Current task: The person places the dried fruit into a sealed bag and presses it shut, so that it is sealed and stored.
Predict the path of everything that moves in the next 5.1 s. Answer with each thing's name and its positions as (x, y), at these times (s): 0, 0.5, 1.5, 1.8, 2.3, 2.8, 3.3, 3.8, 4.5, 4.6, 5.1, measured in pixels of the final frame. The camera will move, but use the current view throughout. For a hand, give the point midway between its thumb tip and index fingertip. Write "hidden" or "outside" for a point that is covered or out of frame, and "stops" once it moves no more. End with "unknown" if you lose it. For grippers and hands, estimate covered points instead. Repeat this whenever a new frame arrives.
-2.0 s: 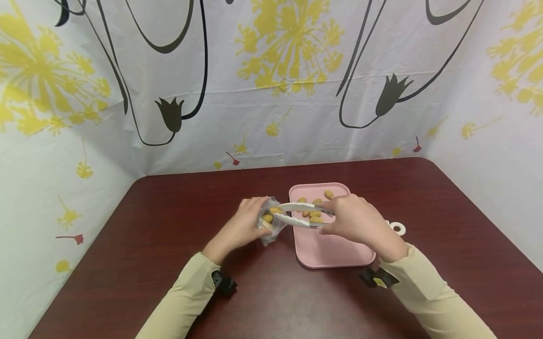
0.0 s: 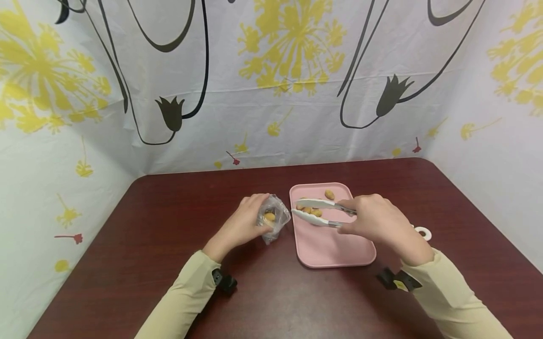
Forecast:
white and metal tongs: (327, 213) (337, 214) (349, 225) (348, 226) (348, 226) (348, 223) (345, 219) (337, 211) (312, 206) stops
yellow dried fruit: (316, 220) (316, 220) (316, 220) (316, 220) (317, 220) (317, 217) (313, 212) (304, 203) (280, 200) (279, 200) (273, 207)
right hand: (344, 217) (355, 218) (366, 230) (366, 231) (365, 232) (364, 229) (362, 225) (356, 216) (332, 210) stops

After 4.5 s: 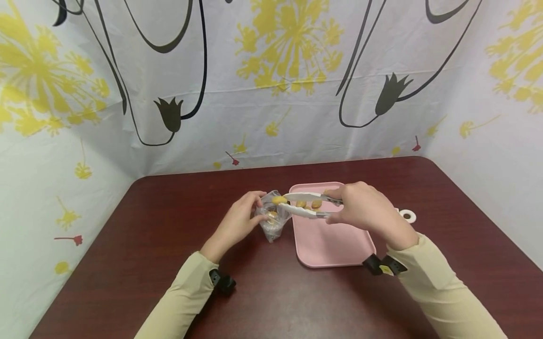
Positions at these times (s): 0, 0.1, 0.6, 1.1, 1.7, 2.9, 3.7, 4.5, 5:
white and metal tongs: (311, 205) (309, 205) (309, 204) (320, 203) (331, 202) (347, 202) (353, 200) (351, 199) (348, 199)
yellow dried fruit: (279, 200) (278, 200) (272, 208) stops
right hand: (331, 210) (329, 209) (327, 209) (338, 208) (351, 207) (365, 211) (370, 206) (366, 208) (364, 205)

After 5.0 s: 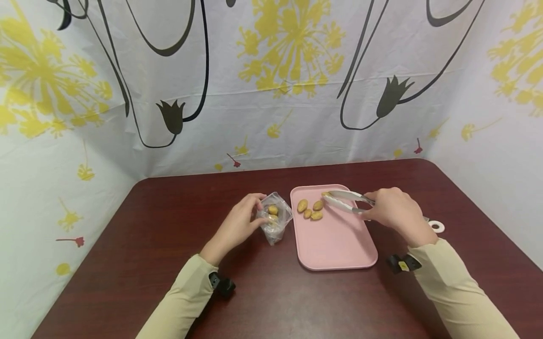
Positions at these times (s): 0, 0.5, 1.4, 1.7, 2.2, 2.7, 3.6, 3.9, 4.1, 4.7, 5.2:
white and metal tongs: (350, 202) (343, 200) (322, 209) (315, 209) (308, 207) (322, 206) (342, 214) (345, 218) stops
tan dried fruit: (326, 195) (317, 192) (290, 200) (284, 202) (277, 212) stops
right hand: (365, 208) (360, 206) (343, 215) (334, 216) (327, 213) (341, 212) (360, 220) (363, 225) stops

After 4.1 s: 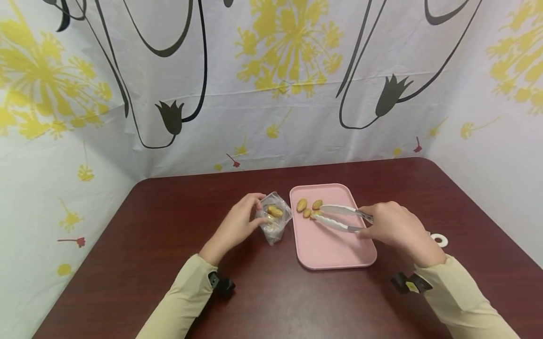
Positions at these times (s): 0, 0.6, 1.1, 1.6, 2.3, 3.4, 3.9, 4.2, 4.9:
white and metal tongs: (344, 218) (343, 220) (343, 218) (339, 211) (317, 207) (314, 208) (328, 207) (335, 209) (342, 208)
yellow dried fruit: (316, 215) (317, 214) (316, 213) (312, 204) (289, 202) hidden hidden hidden hidden
right hand: (362, 224) (361, 225) (360, 224) (356, 217) (339, 215) (334, 215) (348, 214) (355, 212) (358, 213)

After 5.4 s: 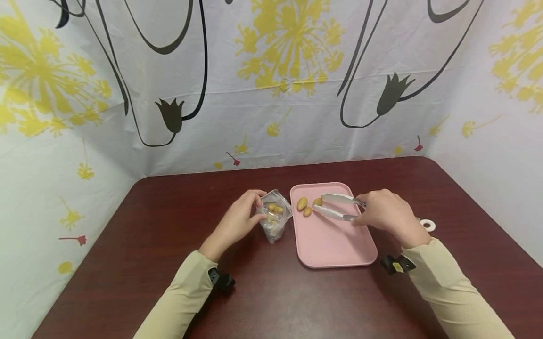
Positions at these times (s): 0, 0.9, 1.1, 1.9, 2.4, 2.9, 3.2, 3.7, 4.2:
white and metal tongs: (341, 207) (342, 208) (342, 208) (348, 211) (341, 207) (322, 204) (307, 205) (301, 204) (318, 205)
brownish dried fruit: (318, 202) (323, 202) (325, 203) (325, 205) (316, 199) (293, 197) (279, 202) (273, 209) (274, 208)
right hand: (358, 212) (357, 212) (359, 212) (364, 217) (359, 212) (343, 213) (326, 213) (322, 214) (340, 216)

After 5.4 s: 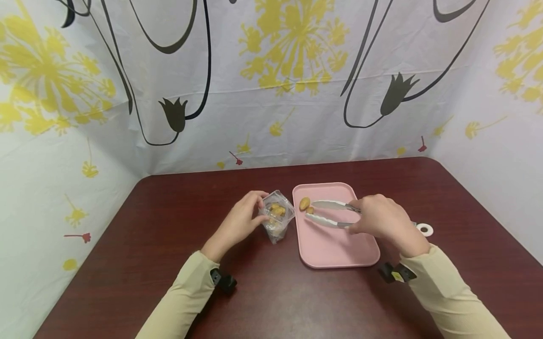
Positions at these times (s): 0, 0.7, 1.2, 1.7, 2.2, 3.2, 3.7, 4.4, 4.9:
white and metal tongs: (334, 214) (333, 215) (334, 216) (335, 214) (339, 214) (340, 211) (328, 203) (302, 202) (304, 201)
small tan dried fruit: (310, 211) (310, 211) (313, 210) (317, 210) (320, 210) (313, 204) (302, 198) (275, 200) (277, 210)
right hand: (355, 225) (352, 225) (352, 223) (352, 221) (357, 222) (356, 217) (348, 213) (322, 212) (323, 209)

